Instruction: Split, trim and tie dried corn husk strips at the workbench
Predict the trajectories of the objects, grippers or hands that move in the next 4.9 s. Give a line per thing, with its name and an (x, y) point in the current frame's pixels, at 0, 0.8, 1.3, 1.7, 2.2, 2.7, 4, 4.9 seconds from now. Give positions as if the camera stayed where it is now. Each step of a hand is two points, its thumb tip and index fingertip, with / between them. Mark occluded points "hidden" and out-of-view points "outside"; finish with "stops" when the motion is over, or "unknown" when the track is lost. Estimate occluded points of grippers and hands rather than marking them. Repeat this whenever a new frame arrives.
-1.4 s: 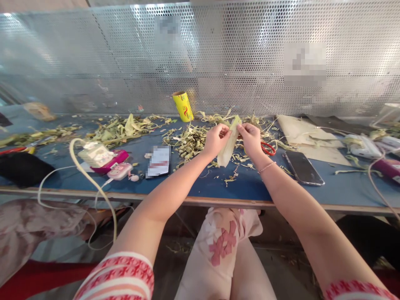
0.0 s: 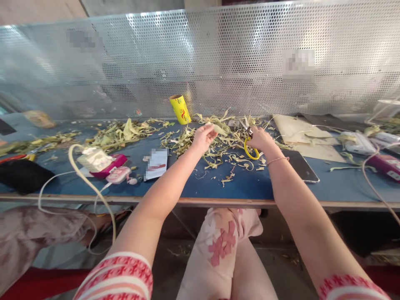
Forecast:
pale green corn husk: (217, 129) (217, 128) (216, 128) (218, 128) (218, 128) (221, 131) (222, 133) (218, 141)
scissors with yellow and red handles: (250, 146) (242, 137) (240, 138) (241, 137) (242, 136) (244, 139) hidden (255, 151)
right hand: (248, 143)/(250, 130) (241, 138)/(235, 125) (233, 140)/(231, 129) (233, 137)/(231, 129) (234, 136)/(233, 125) (233, 138)/(232, 129) unknown

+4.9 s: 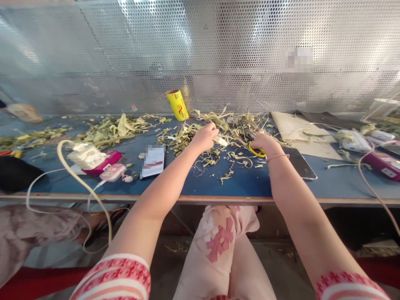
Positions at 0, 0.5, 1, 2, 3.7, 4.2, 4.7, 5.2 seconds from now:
pale green corn husk: (217, 138) (219, 143) (211, 130) (214, 130) (213, 129) (214, 132) stops
scissors with yellow and red handles: (254, 148) (256, 142) (249, 134) (242, 140) hidden (244, 141) stops
left hand: (213, 137)/(216, 138) (212, 142)/(216, 141) (208, 131)/(209, 128) (209, 123)/(211, 125) (209, 120)/(210, 124) (213, 124)/(212, 127) stops
right hand: (253, 146)/(257, 137) (255, 142)/(262, 135) (243, 140)/(244, 129) (237, 146)/(235, 145) unknown

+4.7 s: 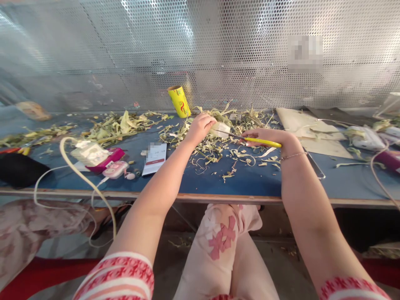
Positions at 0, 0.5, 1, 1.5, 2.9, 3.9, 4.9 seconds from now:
pale green corn husk: (218, 129) (217, 128) (217, 129) (219, 130) (219, 131) (220, 116) (229, 142)
scissors with yellow and red handles: (248, 138) (247, 137) (248, 137) (249, 137) (251, 138) (262, 143) (262, 143)
left hand: (216, 121)/(215, 124) (215, 119)/(214, 123) (215, 120)/(214, 124) (216, 122)/(216, 125) (216, 121)/(216, 125) (215, 114)/(216, 112) (229, 126)/(226, 129)
right hand: (245, 148)/(239, 142) (243, 145)/(241, 143) (246, 146)/(242, 142) (244, 144)/(245, 143) (246, 146)/(240, 138) (233, 118)/(233, 116) (230, 127)/(232, 125)

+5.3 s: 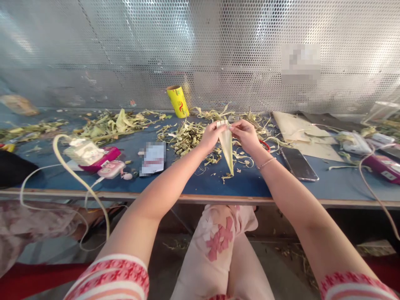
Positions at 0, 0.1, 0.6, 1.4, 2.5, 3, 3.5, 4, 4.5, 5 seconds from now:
pale green corn husk: (226, 144) (225, 144) (224, 142) (224, 141) (216, 133) (230, 141) (229, 144) (228, 144) (221, 140) (211, 134)
left hand: (228, 124)/(225, 128) (228, 123)/(225, 127) (223, 124)/(223, 125) (225, 125)/(225, 126) (213, 120)/(212, 121) (226, 126)/(225, 130) (230, 126)/(224, 132) (228, 125)/(223, 131) (218, 122)/(217, 125) (203, 118)/(202, 122)
right hand: (229, 128)/(233, 128) (230, 128)/(234, 128) (223, 132)/(230, 128) (226, 128)/(230, 128) (231, 136)/(234, 134) (232, 122)/(235, 123) (227, 128)/(231, 129) (228, 127)/(230, 127) (226, 132)/(227, 132) (233, 151)/(233, 150)

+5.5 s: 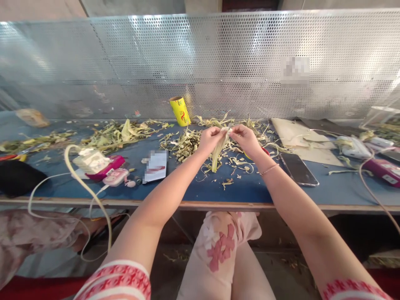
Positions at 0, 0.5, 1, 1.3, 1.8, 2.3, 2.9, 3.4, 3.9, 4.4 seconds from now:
pale green corn husk: (219, 148) (223, 147) (211, 143) (206, 145) (206, 147) (232, 134) (228, 131) (222, 129) (226, 128) (227, 127)
left hand: (226, 130)/(223, 136) (227, 129)/(225, 135) (211, 122)/(212, 128) (201, 120)/(203, 126) (203, 119)/(205, 126) (231, 144)/(232, 143) (231, 138)/(232, 139) (226, 136)/(228, 135) stops
right hand: (227, 133)/(231, 133) (228, 132)/(230, 129) (222, 148)/(223, 146) (223, 157)/(223, 155) (226, 152)/(228, 148) (241, 122)/(246, 123) (228, 134)/(232, 131) (227, 136)/(230, 133) (229, 138)/(231, 132) (231, 137)/(232, 132)

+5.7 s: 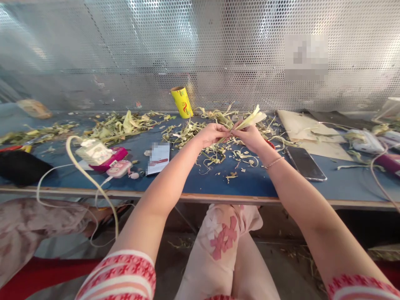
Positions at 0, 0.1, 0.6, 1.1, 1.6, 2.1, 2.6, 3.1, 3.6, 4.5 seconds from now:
pale green corn husk: (248, 122) (249, 121) (194, 96) (190, 88) (172, 93) (150, 89) (158, 90) (168, 87) (218, 98) (238, 135)
thin dark stick: hidden hidden hidden hidden hidden hidden hidden (226, 110) (244, 123) (231, 131)
left hand: (232, 134)/(229, 133) (233, 134)/(228, 133) (199, 106)/(198, 112) (189, 101)/(185, 109) (176, 104)/(174, 110) (159, 105)/(160, 108) (164, 103)/(166, 109) (172, 100)/(172, 108) (210, 112)/(206, 115) (229, 134)/(226, 133)
right hand: (230, 131)/(234, 130) (230, 130)/(234, 129) (248, 131)/(247, 130) (230, 144)/(228, 143) (209, 140)/(209, 142) (210, 138)/(210, 141) (207, 140)/(206, 142) (232, 106)/(235, 109) (243, 122)/(245, 119) (237, 127)/(233, 126)

